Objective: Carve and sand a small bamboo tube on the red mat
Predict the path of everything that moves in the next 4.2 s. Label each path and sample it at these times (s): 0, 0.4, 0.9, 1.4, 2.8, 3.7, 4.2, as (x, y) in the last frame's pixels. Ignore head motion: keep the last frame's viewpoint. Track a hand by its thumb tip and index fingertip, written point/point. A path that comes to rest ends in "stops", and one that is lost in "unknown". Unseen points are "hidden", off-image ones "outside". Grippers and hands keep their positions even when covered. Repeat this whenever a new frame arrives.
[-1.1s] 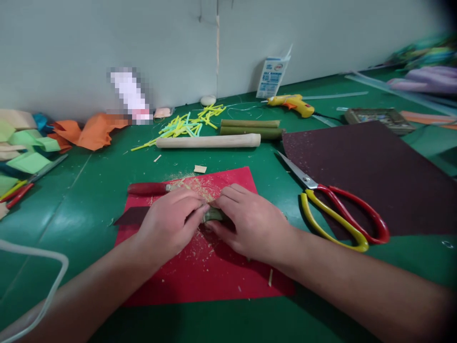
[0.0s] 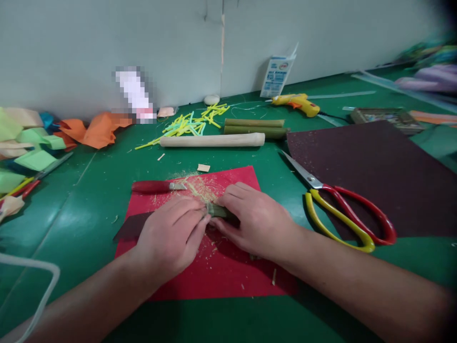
dark sandpaper strip: (133, 227) (134, 223) (133, 224) (135, 218) (132, 212) stops
left hand: (207, 216)/(209, 216) (206, 211)/(210, 211) (206, 216)/(210, 217) (208, 208)/(208, 214) (198, 211)/(205, 202) (203, 212)/(210, 210) (202, 209)/(209, 204)

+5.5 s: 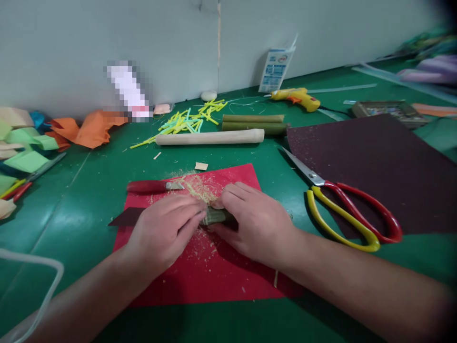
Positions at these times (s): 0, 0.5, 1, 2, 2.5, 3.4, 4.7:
short green bamboo tube: (218, 216) (217, 216) (220, 218) (217, 218) (216, 216) (215, 216) (220, 205)
dark sandpaper strip: (129, 217) (132, 214) (131, 216) (132, 212) (134, 208) (137, 203) (136, 211)
left hand: (204, 213)/(210, 211) (205, 212)/(211, 208) (206, 215)/(212, 212) (204, 212)/(209, 215) (201, 209)/(206, 209) (200, 206)/(205, 203) (201, 212)/(208, 203)
right hand: (216, 222)/(219, 212) (216, 222)/(220, 213) (215, 222)/(217, 211) (214, 225)/(217, 213) (214, 222)/(218, 212) (214, 221)/(220, 212) (218, 212)/(223, 206)

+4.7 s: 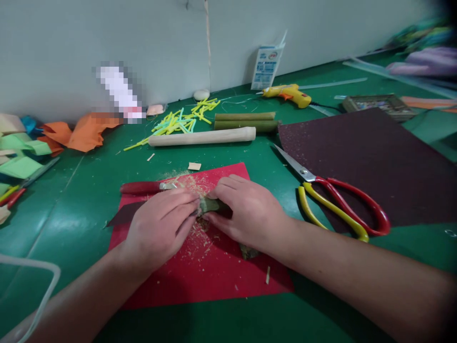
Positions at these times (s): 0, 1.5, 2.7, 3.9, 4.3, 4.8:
dark sandpaper strip: (126, 214) (134, 214) (132, 214) (133, 211) (133, 210) (140, 205)
left hand: (193, 213)/(200, 204) (196, 216)/(204, 199) (195, 215)/(204, 194) (195, 218)/(199, 204) (195, 217)/(198, 206) (191, 217)/(198, 185)

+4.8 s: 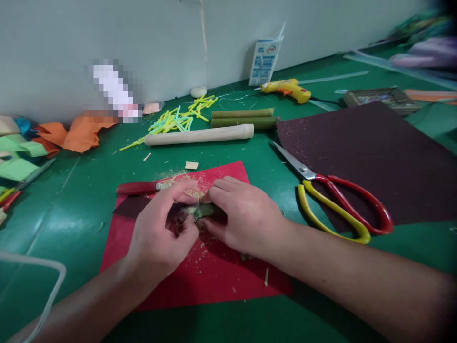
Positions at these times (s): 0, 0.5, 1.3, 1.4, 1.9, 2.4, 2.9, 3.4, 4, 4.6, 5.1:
short green bamboo tube: (206, 211) (206, 211) (207, 210) (206, 210) (205, 209) (206, 205) (204, 203) (206, 201) (207, 202) (211, 199) (224, 176)
dark sandpaper strip: (133, 207) (134, 205) (129, 203) (128, 203) (122, 207) (119, 221) (117, 226) (115, 229) (164, 201) (159, 214) (161, 216)
left hand: (186, 218)/(193, 185) (188, 207)/(197, 194) (185, 215)/(192, 207) (183, 214)/(192, 206) (187, 208)/(190, 201) (188, 214)/(196, 202) (192, 212)/(200, 189) (185, 198)/(196, 188) (186, 198)/(189, 180) (181, 206)/(181, 192) (185, 209)/(185, 195)
right hand: (205, 215)/(211, 209) (206, 215)/(209, 209) (205, 217)/(209, 209) (205, 217)/(209, 209) (205, 215)/(210, 205) (203, 213)/(210, 206) (207, 209)/(205, 198) (206, 209)/(213, 200) (205, 208)/(214, 202) (204, 208)/(203, 189) (204, 206)/(204, 209)

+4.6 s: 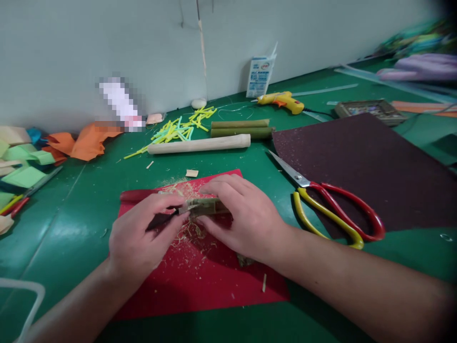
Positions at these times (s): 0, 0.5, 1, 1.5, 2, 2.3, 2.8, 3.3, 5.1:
short green bamboo tube: (210, 206) (222, 184) (222, 184) (211, 192) (203, 203) (205, 206) (207, 205) (213, 205) (209, 213)
dark sandpaper strip: (161, 220) (163, 222) (162, 227) (159, 228) (115, 214) (121, 211) (114, 212) (183, 206) (124, 232)
left hand: (181, 213)/(182, 199) (186, 215)/(186, 202) (180, 219)/(186, 216) (178, 217)/(183, 210) (177, 204)/(184, 196) (181, 207)/(191, 198) (177, 205)/(183, 195) (180, 216)/(192, 209) (184, 208)/(197, 199)
right hand: (204, 214)/(203, 196) (203, 212)/(203, 215) (203, 217)/(201, 219) (215, 204)/(205, 188) (213, 208)/(205, 199) (211, 213)/(204, 201) (216, 213)/(217, 212) (196, 213)/(199, 207) (206, 222)/(192, 196)

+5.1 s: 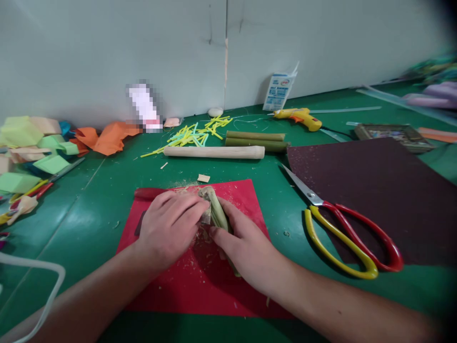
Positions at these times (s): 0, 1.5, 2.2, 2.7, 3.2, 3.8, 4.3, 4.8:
short green bamboo tube: (220, 219) (222, 219) (223, 222) (221, 221) (221, 221) (227, 226) stops
left hand: (196, 211)/(208, 205) (207, 219)/(211, 212) (206, 217)/(210, 211) (208, 214)/(209, 210) (206, 211)/(207, 207) (202, 208)/(205, 203) (208, 209)/(207, 210) (207, 209)/(207, 210)
right hand: (216, 227)/(203, 201) (213, 232)/(199, 205) (214, 237)/(199, 209) (217, 235)/(201, 218) (214, 232)/(203, 204) (220, 238)/(208, 197) stops

